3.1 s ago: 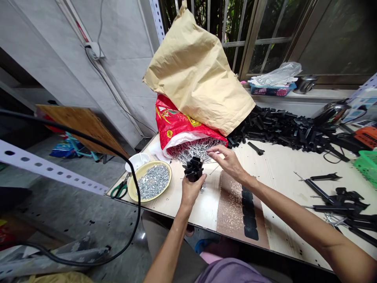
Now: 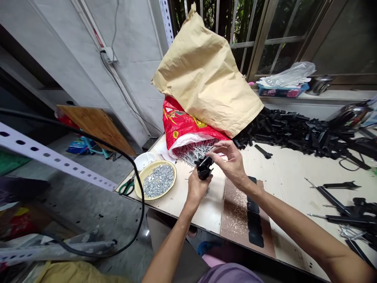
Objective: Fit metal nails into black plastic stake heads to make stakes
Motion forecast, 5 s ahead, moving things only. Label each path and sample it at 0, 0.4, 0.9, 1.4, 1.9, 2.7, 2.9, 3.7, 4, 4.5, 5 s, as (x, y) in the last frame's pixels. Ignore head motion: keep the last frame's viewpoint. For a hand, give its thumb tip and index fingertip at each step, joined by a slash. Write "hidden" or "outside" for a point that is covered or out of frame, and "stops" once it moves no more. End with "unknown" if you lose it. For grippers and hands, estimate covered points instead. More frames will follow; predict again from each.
bunch of black plastic stake heads: (204, 167) (204, 167) (212, 157) (216, 156) (220, 155) (256, 153) (257, 158) (252, 160) stops
black plastic stake with nail: hidden hidden hidden hidden hidden hidden hidden hidden (204, 164) (209, 178) (254, 239)
left hand: (211, 176)/(207, 168) (215, 176)/(211, 171) (224, 168)/(219, 163) (229, 160)/(225, 154) (237, 163)/(231, 156) (250, 160)/(253, 150) (256, 168)/(255, 152) unknown
right hand: (211, 155)/(216, 147) (209, 161)/(210, 152) (224, 158)/(216, 159) (223, 166)/(222, 155) (228, 168)/(228, 154) (271, 154)/(273, 153) (275, 158)/(275, 158) (245, 182)/(238, 181) (230, 196)/(224, 197) (232, 203)/(225, 205) unknown

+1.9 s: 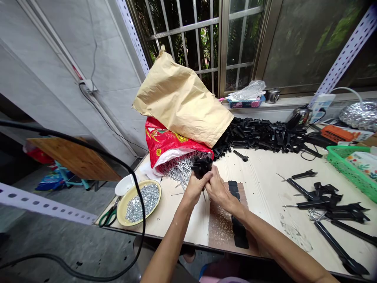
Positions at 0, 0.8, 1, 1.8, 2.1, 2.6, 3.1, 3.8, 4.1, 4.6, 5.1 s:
bunch of black plastic stake heads: (202, 166) (235, 159) (237, 163) (234, 165) stops
black plastic stake with nail: hidden hidden hidden hidden (184, 177) (187, 190) (230, 241) (232, 205) (236, 207) (241, 209) (246, 210)
left hand: (210, 172)/(207, 166) (228, 166)/(229, 157) (235, 173)/(233, 158) unknown
right hand: (205, 177)/(204, 164) (240, 158)/(242, 157) (244, 161)/(245, 161) (220, 188)/(217, 188) (209, 204)/(206, 206) (210, 210)/(206, 214) unknown

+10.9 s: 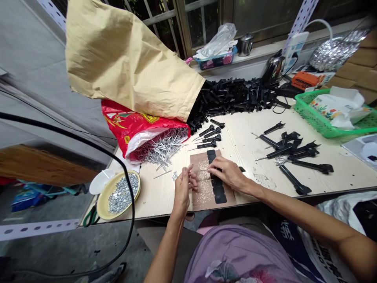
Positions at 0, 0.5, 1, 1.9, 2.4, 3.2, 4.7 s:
black plastic stake with nail: (232, 168) (232, 148) (236, 153) (242, 161) hidden hidden hidden
black plastic stake with nail: (207, 145) (207, 145) (207, 145) (207, 145) (212, 140) (207, 158) (220, 170)
left hand: (188, 169)/(195, 166) (199, 175)/(199, 168) (198, 174)/(199, 167) (198, 175)/(199, 168) (182, 179)/(184, 175) (171, 180)/(173, 179) (185, 175)/(189, 175)
right hand: (210, 169)/(210, 170) (219, 161)/(220, 165) unknown

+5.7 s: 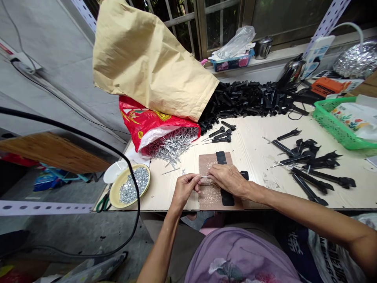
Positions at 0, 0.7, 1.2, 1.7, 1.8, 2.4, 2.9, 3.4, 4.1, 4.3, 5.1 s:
black plastic stake with nail: (234, 176) (235, 176) (240, 170) (247, 173) (247, 173) (243, 161) (257, 167) hidden hidden hidden hidden
black plastic stake with nail: (221, 140) (221, 140) (221, 140) (221, 140) (221, 140) (221, 140) (221, 140) (223, 136) (221, 146) (220, 158) (228, 166)
left hand: (201, 176)/(202, 181) (203, 175)/(204, 178) (205, 173)/(207, 170) (211, 176)/(209, 166) (210, 175)/(208, 166) (207, 175)/(206, 166) (207, 176)/(206, 167) (193, 178)/(193, 172) (180, 173)/(183, 172) (180, 169)/(182, 170) (195, 168)/(196, 168)
right hand: (209, 176)/(212, 178) (212, 175)/(214, 176) (218, 169)/(217, 169) (232, 176)/(231, 181) (232, 177)/(232, 181) (227, 162)/(227, 165) (242, 178)/(245, 181) (212, 143)/(213, 143) (209, 147)/(204, 145) (202, 160)/(197, 159) (205, 168)/(203, 168)

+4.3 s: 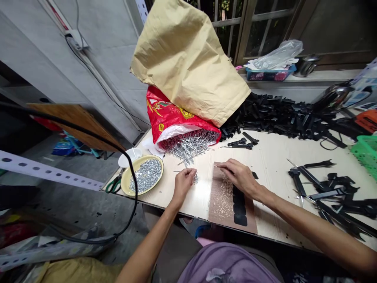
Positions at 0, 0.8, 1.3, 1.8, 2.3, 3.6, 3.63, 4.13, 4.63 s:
black plastic stake with nail: (243, 171) (251, 182) (251, 188) (252, 188) (254, 183) (265, 184) (267, 182) (268, 187) (272, 172)
left hand: (197, 171)/(198, 172) (217, 175)/(216, 175) (219, 176)/(220, 175) (219, 177)/(219, 177) (222, 179)/(219, 181) (225, 176)/(225, 177) (224, 176)/(224, 175) (225, 179)/(225, 173) (225, 179)/(224, 173)
right hand: (224, 169)/(218, 166) (227, 178)/(224, 177) (228, 181)/(226, 180) (228, 181)/(228, 182) (230, 182)/(228, 183) (243, 178)/(239, 177) (245, 175)/(241, 174) (250, 185)/(244, 187) (253, 180)/(248, 182)

